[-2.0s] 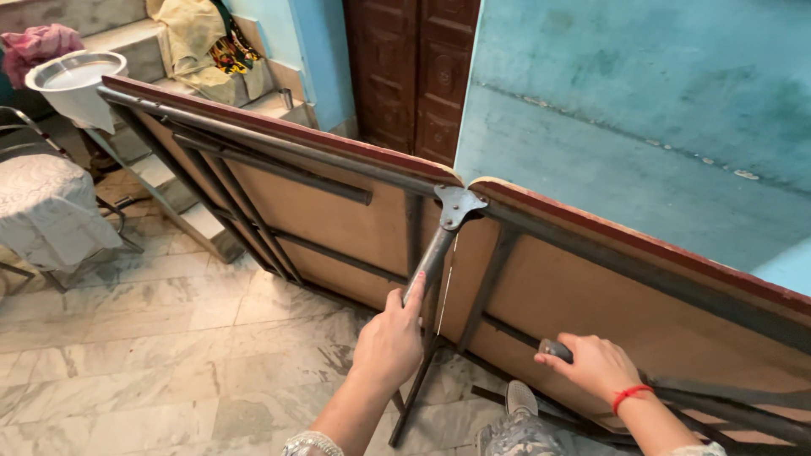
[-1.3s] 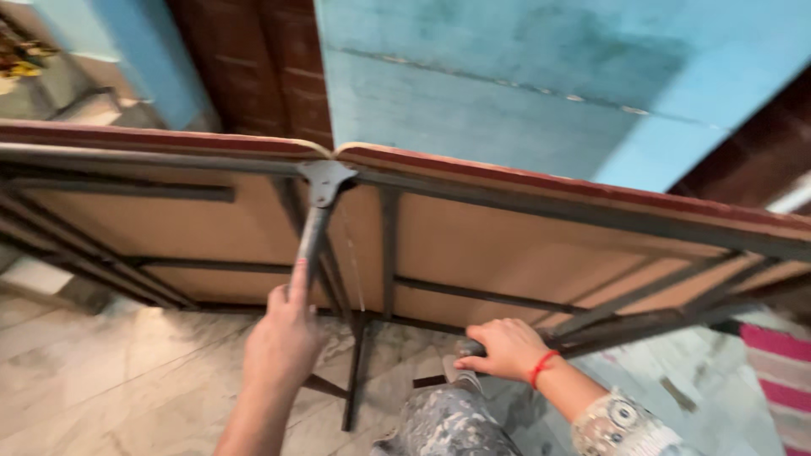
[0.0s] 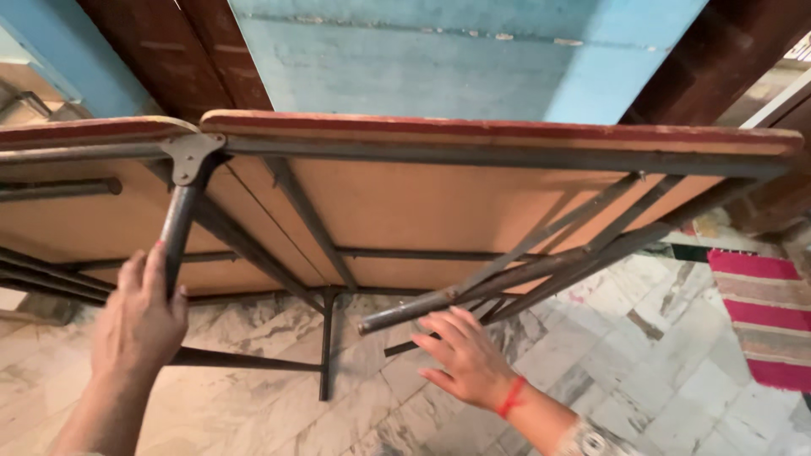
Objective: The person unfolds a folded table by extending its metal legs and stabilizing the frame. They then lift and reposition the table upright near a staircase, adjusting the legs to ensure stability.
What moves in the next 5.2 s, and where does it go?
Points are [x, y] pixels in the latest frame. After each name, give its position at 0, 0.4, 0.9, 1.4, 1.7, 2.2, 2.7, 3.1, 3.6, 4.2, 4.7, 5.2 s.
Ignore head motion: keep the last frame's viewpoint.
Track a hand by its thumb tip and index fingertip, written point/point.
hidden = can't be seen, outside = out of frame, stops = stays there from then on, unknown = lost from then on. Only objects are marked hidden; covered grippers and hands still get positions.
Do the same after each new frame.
brown folding table with metal legs: [342, 222] [378, 235] [382, 235] [367, 220] [370, 217] [373, 212] [371, 213] [369, 213] [375, 211] [375, 208] [370, 208] [366, 206]
left hand: [185, 289]/[157, 239] [356, 316]/[337, 274] [425, 325]/[397, 283] [432, 319]/[404, 301] [431, 316]/[400, 312] [429, 316]/[400, 314] [430, 317]/[400, 315] [432, 323]/[403, 319] [433, 324]/[403, 321] stops
right hand: [425, 374]/[420, 339] [581, 400]/[581, 387] [569, 345]/[570, 339] [510, 303]/[517, 296] [485, 298]/[499, 275] [484, 293]/[498, 271] [482, 293]/[498, 270] [486, 297]/[500, 273] stops

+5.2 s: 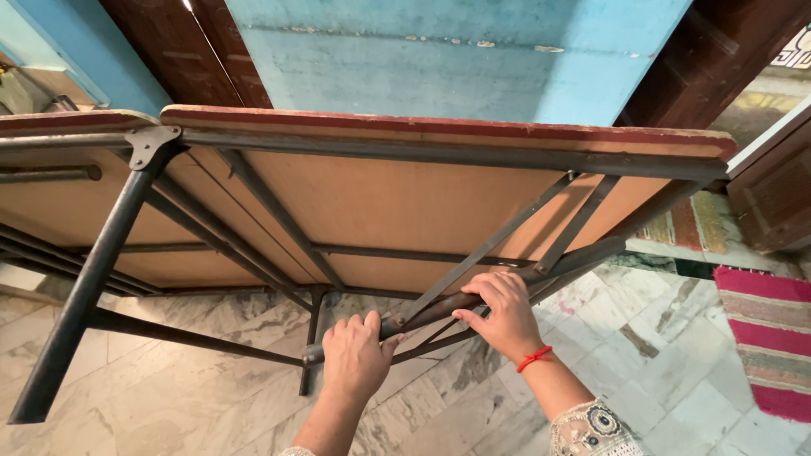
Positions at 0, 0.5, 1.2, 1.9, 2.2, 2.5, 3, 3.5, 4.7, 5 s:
brown folding table with metal legs: [342, 215] [346, 221] [337, 218] [344, 223] [347, 224] [345, 226] [324, 223] [307, 229] [300, 232] [297, 234]
left hand: [401, 338]/[373, 334] [401, 339]/[372, 334] [393, 372]/[369, 353] [388, 357]/[386, 348] [386, 357]/[385, 348] [375, 358]/[378, 348] [343, 343]/[340, 335] [339, 346]/[335, 340] [346, 348]/[343, 343] [347, 351]/[344, 344]
right hand: [455, 313]/[469, 291] [473, 281]/[481, 270] [388, 354]/[391, 320] [510, 315]/[506, 291] [510, 308]/[505, 298] [501, 312]/[501, 301] [466, 301]/[466, 286] [468, 293]/[461, 283] [478, 291]/[468, 281] [478, 288]/[470, 283]

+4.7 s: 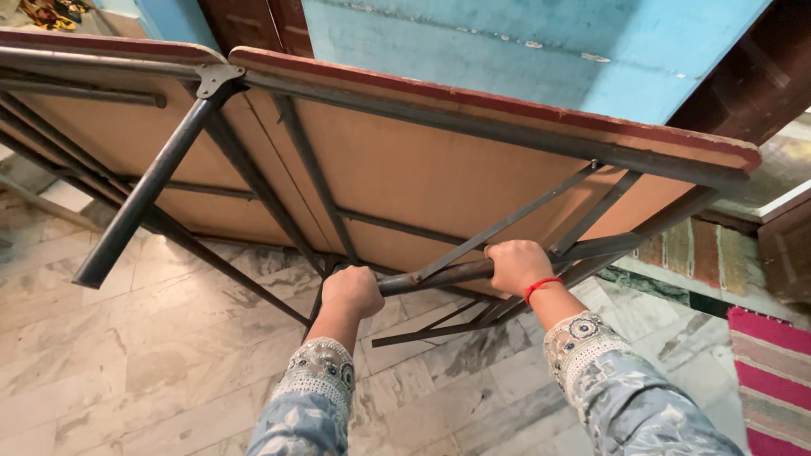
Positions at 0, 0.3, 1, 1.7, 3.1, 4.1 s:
left hand: [369, 295]/[367, 291] [370, 298]/[368, 293] [380, 307]/[376, 302] [383, 310]/[379, 305] stops
right hand: [499, 270]/[491, 260] [500, 267]/[493, 262] [503, 273]/[502, 265] stops

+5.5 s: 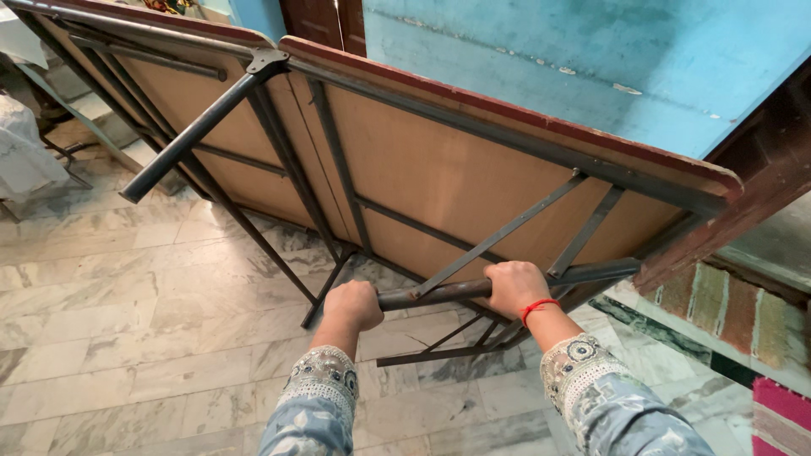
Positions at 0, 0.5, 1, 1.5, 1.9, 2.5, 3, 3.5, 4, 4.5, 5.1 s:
brown folding table with metal legs: [355, 174] [352, 173] [344, 173] [342, 178] [352, 173] [344, 175] [339, 180] [341, 176] stops
left hand: [369, 310]/[368, 306] [369, 311]/[368, 307] [370, 314]/[368, 310] [369, 316]/[367, 312] [338, 318]/[343, 313] [328, 325]/[334, 318] stops
right hand: [491, 288]/[494, 285] [491, 287]/[494, 286] [492, 287]/[493, 283] [493, 285]/[491, 281] [457, 301]/[467, 293] [450, 307]/[459, 296] [450, 301]/[458, 293] stops

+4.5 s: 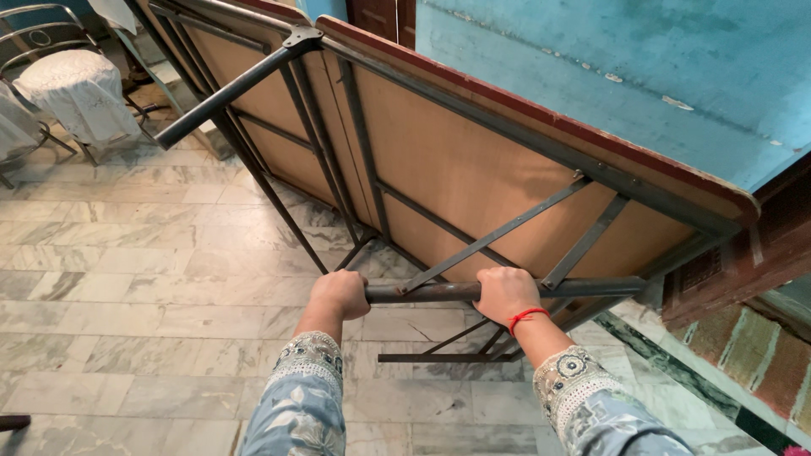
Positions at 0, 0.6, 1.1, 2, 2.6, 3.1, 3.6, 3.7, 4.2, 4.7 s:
brown folding table with metal legs: [387, 165] [389, 163] [390, 165] [395, 166] [394, 166] [368, 154] [352, 140] stops
left hand: [358, 300]/[364, 296] [359, 302]/[365, 296] [358, 302]/[365, 297] [360, 301]/[367, 297] [359, 301]/[365, 297] [367, 310]/[364, 288] [309, 259]/[311, 246] [303, 251]/[306, 240] [302, 184]/[306, 175] [367, 175]/[377, 169]
right hand: [476, 296]/[486, 290] [476, 295]/[486, 289] [476, 296]/[486, 289] [476, 299]/[486, 291] [477, 300]/[486, 293] [487, 301]/[489, 278] [414, 272]/[421, 258] [389, 255]/[394, 244] [361, 189]/[366, 183] [391, 204]/[399, 200]

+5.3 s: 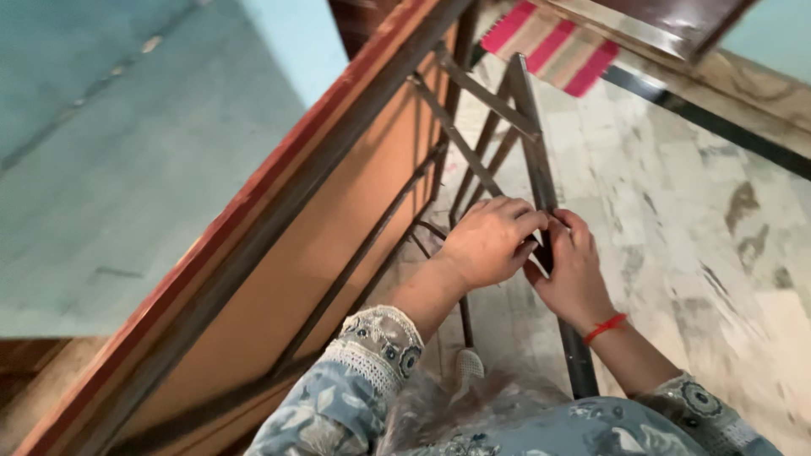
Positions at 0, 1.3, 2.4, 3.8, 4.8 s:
brown folding table with metal legs: [336, 241] [406, 148] [412, 141] [407, 134] [415, 137]
left hand: [532, 249]/[544, 227] [554, 298]/[589, 267] [594, 322]/[596, 324] [620, 306]/[616, 307] [647, 285]/[647, 285]
right hand: [530, 264]/[546, 217] [555, 291]/[595, 266] [590, 333]/[606, 337] [624, 323]/[632, 325] [654, 300]/[661, 303]

